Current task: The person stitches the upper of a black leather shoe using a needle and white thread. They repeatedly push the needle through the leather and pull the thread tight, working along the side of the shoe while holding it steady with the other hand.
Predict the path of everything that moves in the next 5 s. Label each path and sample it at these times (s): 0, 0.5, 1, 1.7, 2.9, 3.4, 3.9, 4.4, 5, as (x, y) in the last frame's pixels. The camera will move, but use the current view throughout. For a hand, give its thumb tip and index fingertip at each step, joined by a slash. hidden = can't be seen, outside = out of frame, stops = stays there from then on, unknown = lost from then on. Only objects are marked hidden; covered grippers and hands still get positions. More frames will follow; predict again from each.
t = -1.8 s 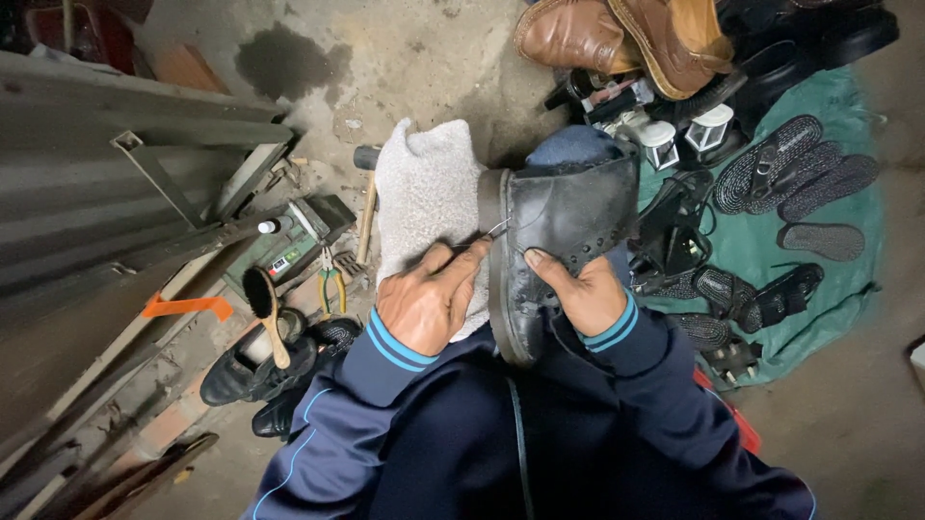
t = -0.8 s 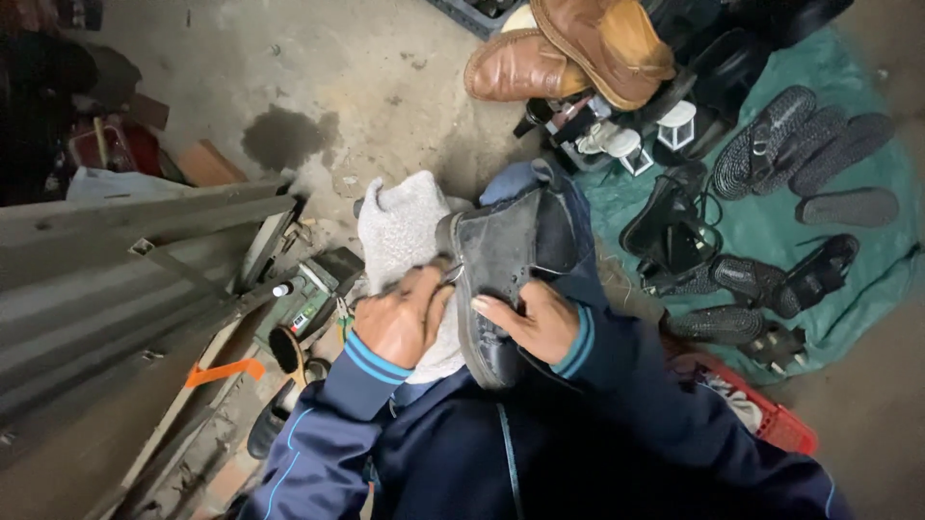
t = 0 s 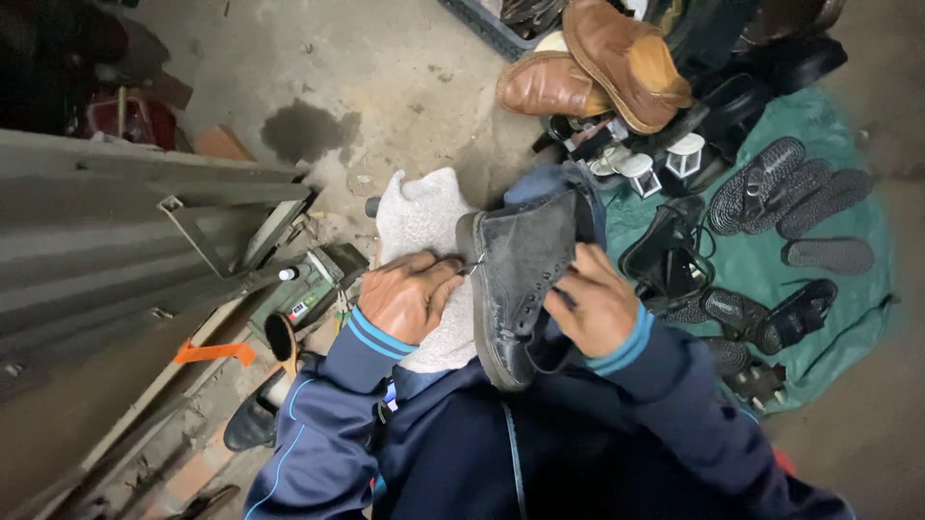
black leather boot: (523, 272) (523, 272) (525, 273) (521, 273) (526, 271) (519, 278) (521, 270) (525, 271) (502, 271)
stitching awl needle: (462, 269) (467, 264) (468, 264) (403, 299) (442, 261) (448, 303) (457, 291) (323, 363) (286, 376)
white thread: (476, 263) (480, 262) (483, 263) (455, 272) (464, 261) (472, 286) (472, 274) (434, 302) (437, 287)
left hand: (460, 274)/(451, 283) (466, 274)/(459, 277) (462, 282)/(457, 273) (424, 301)/(392, 308) (443, 278)/(442, 265) (472, 325)/(453, 343) (456, 282)/(442, 284) (350, 372)/(337, 384) (299, 381)/(276, 361)
right hand: (550, 278)/(562, 294) (559, 281)/(553, 284) (554, 278)/(538, 277) (563, 290)/(562, 292) (552, 287)/(566, 310) (547, 287)/(564, 314) (543, 293)/(562, 318) (541, 300)/(563, 324) (661, 250)/(645, 287)

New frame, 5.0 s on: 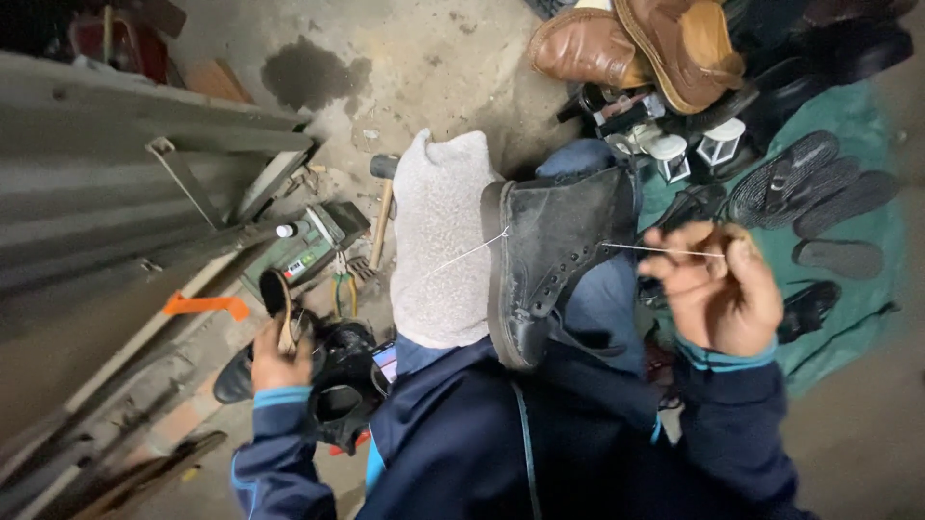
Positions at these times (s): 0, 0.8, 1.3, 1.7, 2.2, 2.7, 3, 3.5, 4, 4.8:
stitching awl needle: (291, 329) (493, 280) (470, 242) (486, 253) (488, 255) (490, 247) (501, 246) (496, 244) (501, 249) (504, 251)
white thread: (465, 254) (504, 247) (500, 231) (507, 236) (508, 236) (501, 233) (519, 239) (512, 238) stops
left hand: (304, 336)/(281, 313) (480, 263)/(493, 247) (469, 275)/(478, 251) (476, 279)/(494, 255) (480, 283)/(500, 255) (493, 270)/(504, 256) (497, 258)/(487, 250) (489, 259)/(485, 253) (496, 261)/(497, 252) (498, 264)/(501, 252)
right hand: (734, 242)/(711, 280) (574, 288)/(589, 314) (527, 277)/(531, 248) (524, 262)/(534, 235) (517, 259)/(527, 236) (509, 266)/(523, 246) (683, 248)/(675, 259) (584, 268)/(591, 289) (590, 270)/(593, 256) (567, 259)/(559, 263)

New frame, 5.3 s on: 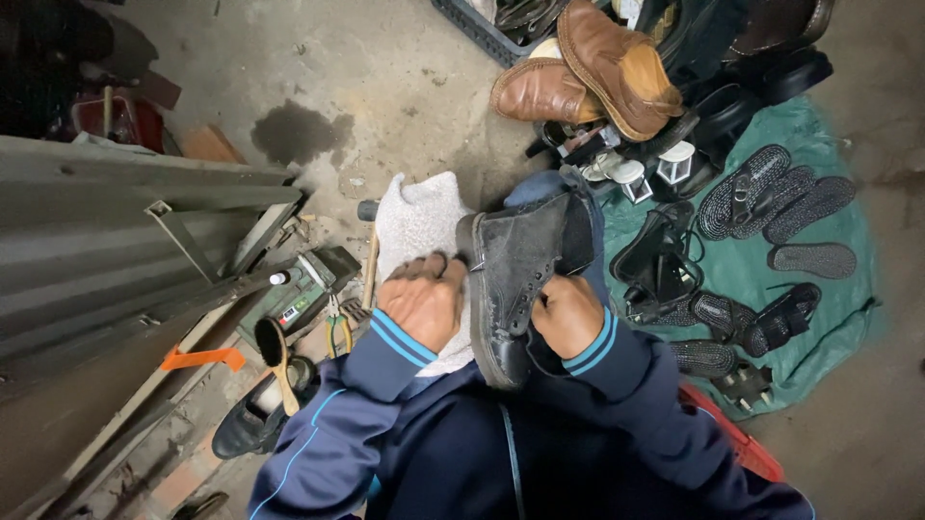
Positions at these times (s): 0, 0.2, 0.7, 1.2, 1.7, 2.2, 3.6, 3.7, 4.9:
stitching awl needle: (465, 270) (461, 279) (411, 300) (408, 286) (448, 268) (415, 284) hidden hidden (446, 333)
white thread: (478, 264) (476, 268) (455, 274) (459, 266) (475, 256) (460, 263) (442, 310) (452, 310) (473, 290)
left hand: (465, 286)/(459, 278) (477, 285)/(448, 271) (434, 304)/(392, 310) (413, 287)/(398, 309) (462, 271)/(470, 264) (427, 284)/(422, 315) (268, 447)/(254, 458) (282, 451)/(275, 448) (440, 315)/(454, 308)
right hand: (541, 295)/(539, 301) (542, 292)/(547, 310) (564, 281)/(572, 291) (618, 254)/(606, 277) (517, 285)/(526, 256) (525, 274)/(538, 306) (689, 255)/(687, 260) (681, 259)/(699, 243) (547, 298)/(560, 323)

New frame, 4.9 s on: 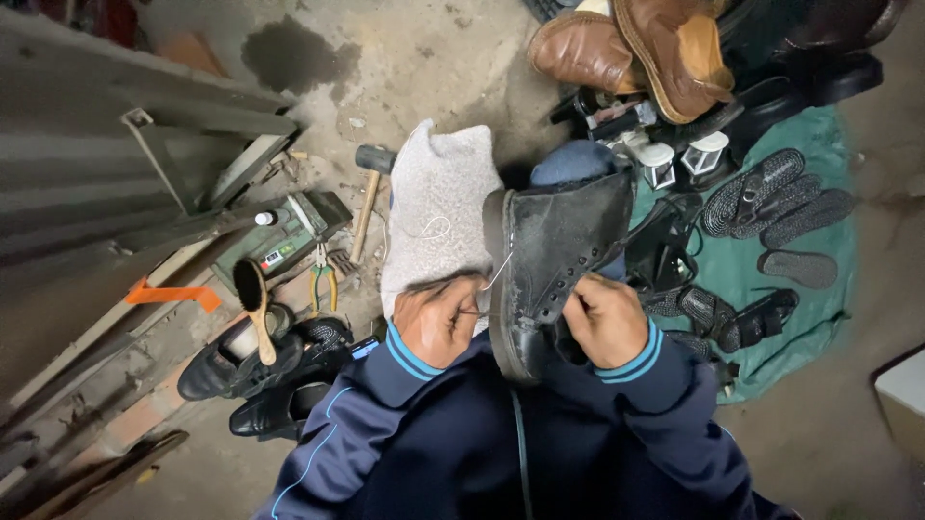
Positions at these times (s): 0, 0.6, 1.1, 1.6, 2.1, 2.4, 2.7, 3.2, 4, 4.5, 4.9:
black leather boot: (551, 254) (550, 264) (561, 248) (570, 236) (550, 240) (546, 239) (542, 240) (545, 238) (548, 240) (541, 237) (531, 242)
stitching awl needle: (471, 312) (465, 327) (480, 342) (454, 265) (472, 275) (472, 277) (470, 277) (450, 266) (481, 257) stops
white thread: (500, 269) (496, 280) (516, 271) (515, 247) (502, 246) (503, 245) (501, 246) (502, 244) (500, 248) (497, 240) (492, 226)
left hand: (467, 293)/(482, 287) (459, 304)/(473, 307) (482, 315)/(500, 308) (455, 288)/(465, 264) (495, 273)/(493, 259) (492, 277)/(494, 264) (488, 273)/(491, 263) (462, 261)/(470, 246) (474, 280)/(493, 257) (478, 286)/(493, 262) (477, 275)/(499, 249)
right hand: (572, 286)/(583, 314) (565, 304)/(579, 322) (530, 261)/(535, 240) (542, 253)/(545, 228) (550, 275)/(547, 261) (594, 261)/(584, 269) (586, 278)/(580, 272) (567, 287)/(576, 249) (515, 256)/(523, 231) (513, 252)/(518, 230) (518, 248)/(509, 241)

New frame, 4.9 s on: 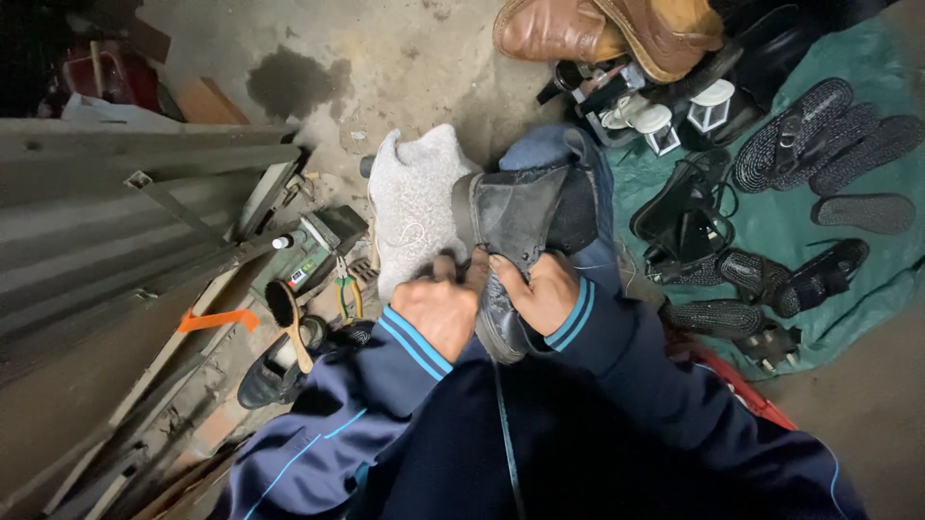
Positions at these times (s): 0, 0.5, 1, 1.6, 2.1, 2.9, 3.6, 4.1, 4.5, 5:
black leather boot: (519, 244) (526, 245) (524, 252) (525, 253) (529, 252) (531, 244) (539, 248) (534, 256) (530, 253) (531, 248)
stitching awl needle: (464, 269) (470, 267) (472, 266) (477, 265) (478, 262) (479, 264) (476, 263) (419, 274) (415, 286) (433, 283)
white thread: (474, 234) (482, 232) (483, 238) (490, 261) (492, 260) (493, 258) (491, 264) (468, 264) (465, 270) (473, 263)
left hand: (464, 286)/(485, 256) (468, 288)/(492, 264) (479, 285)/(492, 259) (477, 269)/(465, 277) (476, 266)/(468, 272) (476, 267)/(467, 275) (475, 268)/(467, 272) (450, 284)/(399, 285) (429, 286)/(406, 304) (446, 281)/(441, 302)
right hand: (500, 255)/(496, 247) (500, 255)/(507, 252) (507, 279)/(519, 284) (568, 245)/(565, 266) (584, 255)/(575, 244) (568, 252)/(557, 249) (568, 266)/(558, 262) (560, 260)/(551, 275) (611, 246)/(608, 254) (527, 265)/(558, 292)

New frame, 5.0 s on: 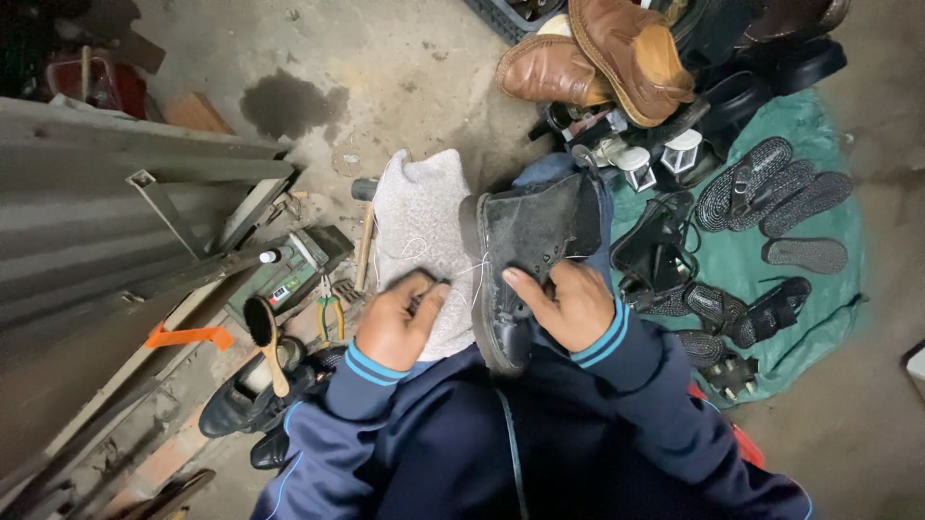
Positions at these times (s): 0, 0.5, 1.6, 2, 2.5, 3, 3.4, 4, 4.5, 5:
black leather boot: (526, 257) (528, 255) (551, 259) (549, 261) (529, 263) (527, 258) (527, 256) (522, 270) (517, 261) (522, 257)
stitching awl needle: (429, 289) (452, 264) (473, 311) (422, 361) (387, 343) (352, 324) (462, 306) (453, 306) (430, 289) (460, 291)
white thread: (470, 270) (474, 255) (488, 279) (474, 297) (447, 291) (453, 282) (476, 273) (473, 285) (471, 273) (478, 276)
left hand: (443, 286)/(436, 308) (456, 280)/(458, 254) (465, 318)/(465, 302) (443, 365)/(454, 355) (261, 426)/(235, 418) (369, 302)/(359, 283) (459, 295)/(466, 286) (450, 299)/(465, 282) (434, 297)/(443, 275) (453, 316)/(468, 294)
right hand: (522, 271)/(550, 300) (519, 264)/(561, 312) (547, 267)/(580, 309) (537, 276)/(572, 320) (561, 303)/(572, 298) (548, 283)/(560, 287) (568, 279)/(586, 291) (568, 307)/(577, 329) (504, 297)/(514, 284) (495, 286)/(499, 279)

